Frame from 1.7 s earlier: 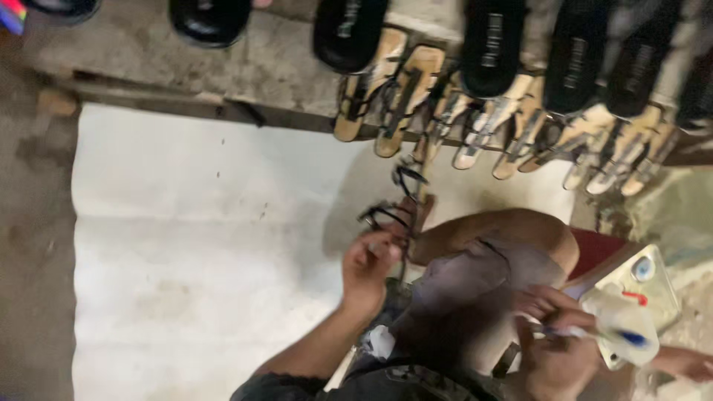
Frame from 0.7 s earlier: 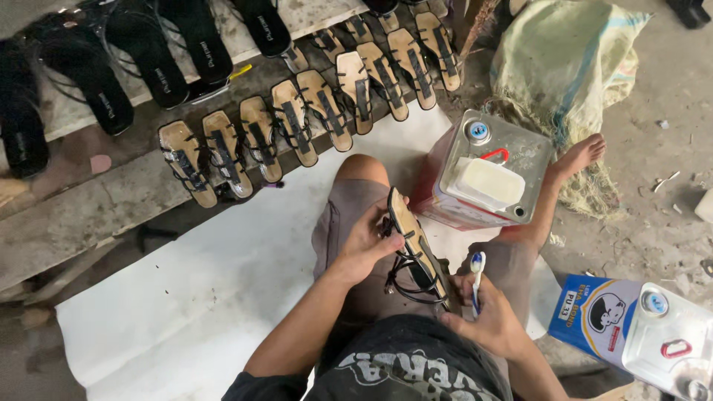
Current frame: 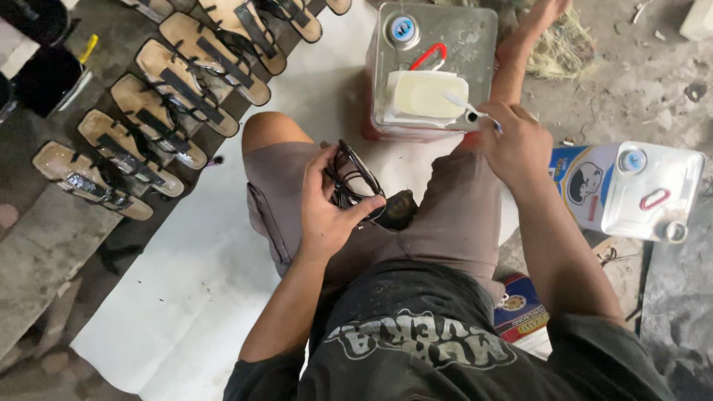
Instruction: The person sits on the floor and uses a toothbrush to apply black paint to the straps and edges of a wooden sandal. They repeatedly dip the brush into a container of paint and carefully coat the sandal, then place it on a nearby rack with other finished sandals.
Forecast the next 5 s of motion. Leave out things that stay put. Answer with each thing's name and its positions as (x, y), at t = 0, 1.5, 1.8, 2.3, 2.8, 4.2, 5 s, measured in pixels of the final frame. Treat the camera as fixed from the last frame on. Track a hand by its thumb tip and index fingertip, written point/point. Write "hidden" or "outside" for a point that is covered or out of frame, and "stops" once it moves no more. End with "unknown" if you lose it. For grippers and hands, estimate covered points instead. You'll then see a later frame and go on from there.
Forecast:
tan-soled sandal with black straps: (359, 180) (367, 142) (377, 155) (394, 179) (395, 189) (392, 202) (374, 206)
white and blue toothbrush: (474, 111) (429, 181) (435, 200) (435, 199) (436, 190) (426, 198) (406, 188)
left hand: (382, 201)/(339, 151) (388, 206)/(390, 199) (394, 212)/(381, 199) (401, 231)/(382, 187) (403, 244)/(381, 172) (373, 192)/(370, 143) (311, 159)/(367, 146)
right hand: (482, 118)/(480, 107) (443, 186)/(442, 174) (443, 197)/(443, 189) (438, 198)/(437, 191) (439, 193)/(441, 186) (437, 191)/(437, 185) (425, 183)/(422, 173)

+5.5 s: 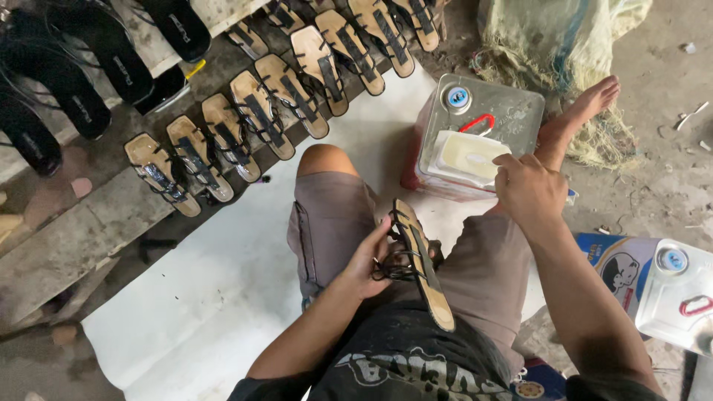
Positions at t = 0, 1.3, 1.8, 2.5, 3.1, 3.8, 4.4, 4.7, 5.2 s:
tan-soled sandal with black straps: (421, 263) (426, 250) (433, 248) (430, 248) (431, 248) (420, 266) (416, 281) (415, 248) (433, 249)
white and blue toothbrush: (515, 173) (472, 234) (467, 250) (466, 256) (466, 246) (450, 234) (498, 174) (497, 205) (462, 243)
left hand: (385, 218)/(417, 230) (411, 237)/(405, 187) (427, 255)/(418, 196) (418, 244)/(409, 191) (422, 247)/(411, 194) (384, 236)/(410, 202) (392, 284)/(412, 226) (404, 266)/(402, 200) (425, 272)/(418, 198)
right hand: (501, 165)/(497, 157) (481, 238)/(482, 229) (475, 246)/(477, 241) (475, 252)/(475, 246) (481, 247)/(481, 241) (464, 243)/(463, 233) (506, 177)/(501, 171) (502, 210)/(500, 202) (468, 245)/(469, 237)

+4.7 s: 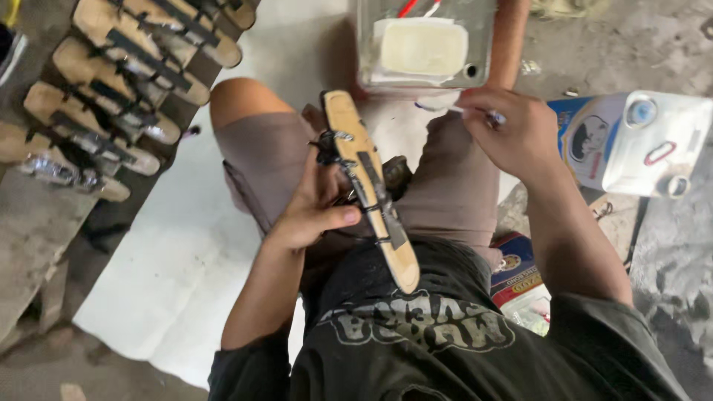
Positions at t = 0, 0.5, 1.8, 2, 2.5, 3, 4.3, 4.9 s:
tan-soled sandal with black straps: (369, 189) (389, 190) (380, 178) (350, 166) (340, 150) (399, 79) (368, 134) (371, 136)
white and blue toothbrush: (459, 109) (423, 171) (431, 179) (423, 218) (437, 173) (464, 147) (429, 163) (421, 177)
left hand: (358, 217)/(343, 131) (383, 223)/(361, 126) (377, 215)/(341, 125) (337, 196)/(313, 114) (323, 184)/(317, 108) (325, 162)/(353, 119) (341, 155)/(361, 121) (344, 158)/(357, 115)
right hand: (465, 114)/(462, 105) (430, 171)/(429, 163) (441, 177)/(439, 171) (433, 207)/(430, 199) (425, 193)/(417, 176) (422, 182)/(418, 164) (436, 166)/(433, 150) (428, 178)/(427, 171)

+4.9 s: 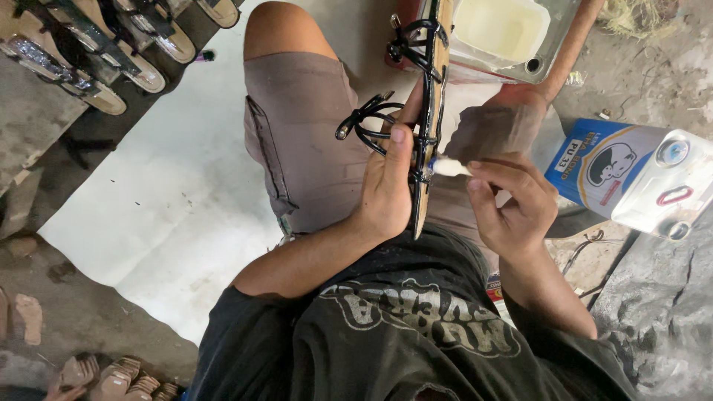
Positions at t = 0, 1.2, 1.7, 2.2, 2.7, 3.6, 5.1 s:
tan-soled sandal with black straps: (431, 111) (418, 110) (417, 97) (472, 114) (431, 125) (439, 124) (451, 168)
white and blue toothbrush: (468, 170) (458, 199) (465, 212) (555, 153) (527, 42) (469, 178) (505, 115)
left hand: (399, 130)/(417, 84) (389, 124)/(405, 72) (379, 95)/(413, 80) (460, 175)/(457, 108) (438, 150)/(415, 84) (430, 160)/(426, 177) (443, 164)/(460, 86)
right hand: (474, 173)/(478, 166) (467, 192)/(472, 187) (454, 209)/(470, 195) (511, 136)/(538, 135) (535, 55)/(531, 42) (477, 187)/(478, 176) (510, 129)/(519, 117)

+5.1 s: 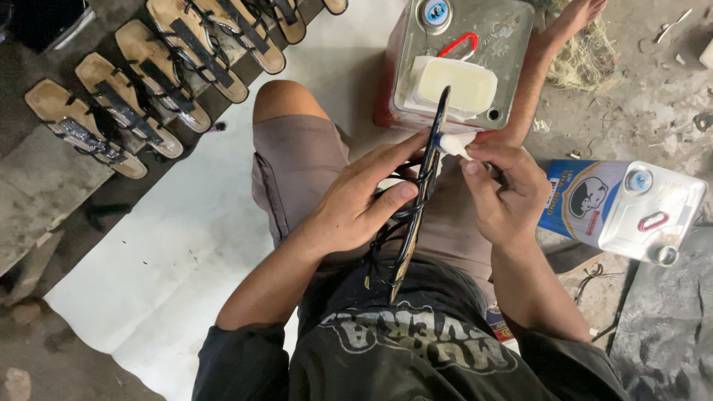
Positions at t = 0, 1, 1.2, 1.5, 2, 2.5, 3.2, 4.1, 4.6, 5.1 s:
tan-soled sandal with black straps: (422, 192) (413, 195) (413, 193) (410, 189) (410, 208) (400, 217) (417, 223) (411, 235) (418, 240) (419, 234)
white and blue toothbrush: (466, 151) (461, 173) (459, 179) (455, 194) (465, 138) (501, 99) (501, 117) (492, 124) (516, 120) (539, 116)
left hand: (415, 188)/(422, 129) (408, 180)/(412, 122) (408, 180)/(413, 121) (405, 177)/(405, 120) (395, 173)/(408, 137) (377, 191)/(393, 173) (399, 203)/(403, 168) (402, 210)/(403, 173) (409, 216)/(407, 178) (409, 209)/(407, 174)
right hand: (471, 162)/(477, 152) (471, 174)/(475, 169) (465, 178)/(472, 175) (461, 189)/(467, 185) (475, 149)/(477, 140) (486, 90)/(481, 82) (500, 118)/(498, 107) (496, 124)/(494, 112) unknown

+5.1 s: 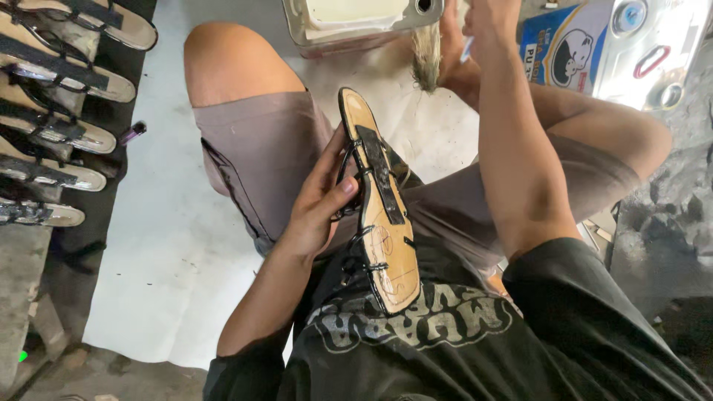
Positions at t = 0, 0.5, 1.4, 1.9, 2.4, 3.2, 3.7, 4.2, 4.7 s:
tan-soled sandal with black straps: (380, 200) (375, 200) (321, 204) (349, 170) (337, 174) (326, 167) (321, 164) (332, 180) (324, 161)
white and blue toothbrush: outside outside (438, 27) (406, 150) (405, 171) (411, 175) (418, 196) (394, 10) (420, 80)
left hand: (354, 183)/(346, 129) (345, 184)/(337, 126) (289, 203)/(293, 194) (330, 186)/(330, 182) (331, 193)/(334, 189) (328, 192)/(331, 183) (319, 185)/(323, 180) (300, 171)/(313, 151) (329, 203)/(310, 153)

